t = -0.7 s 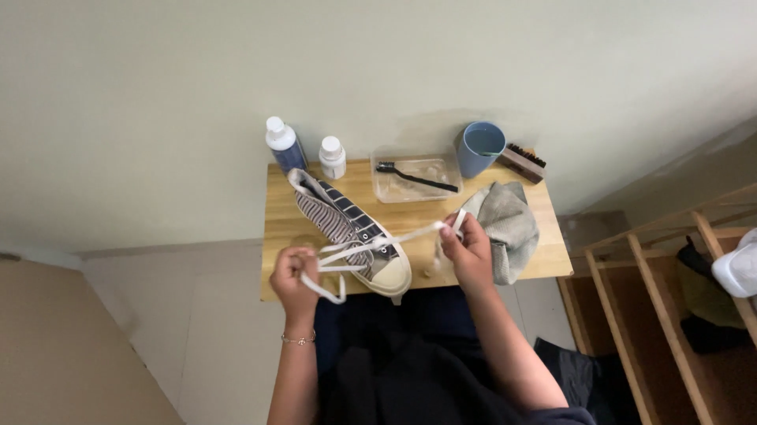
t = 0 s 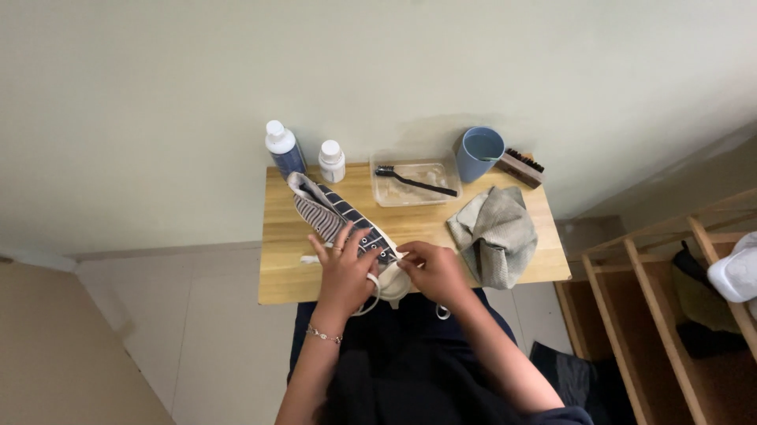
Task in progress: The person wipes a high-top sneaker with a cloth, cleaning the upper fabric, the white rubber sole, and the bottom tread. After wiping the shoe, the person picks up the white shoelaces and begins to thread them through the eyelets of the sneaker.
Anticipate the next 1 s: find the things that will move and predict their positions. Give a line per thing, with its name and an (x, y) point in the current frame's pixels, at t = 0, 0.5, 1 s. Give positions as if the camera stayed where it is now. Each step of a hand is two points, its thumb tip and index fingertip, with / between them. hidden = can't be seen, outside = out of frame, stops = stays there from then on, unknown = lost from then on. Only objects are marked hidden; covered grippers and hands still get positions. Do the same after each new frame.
right hand: (403, 266)/(399, 250) (395, 266)/(391, 260) (387, 260)/(395, 263)

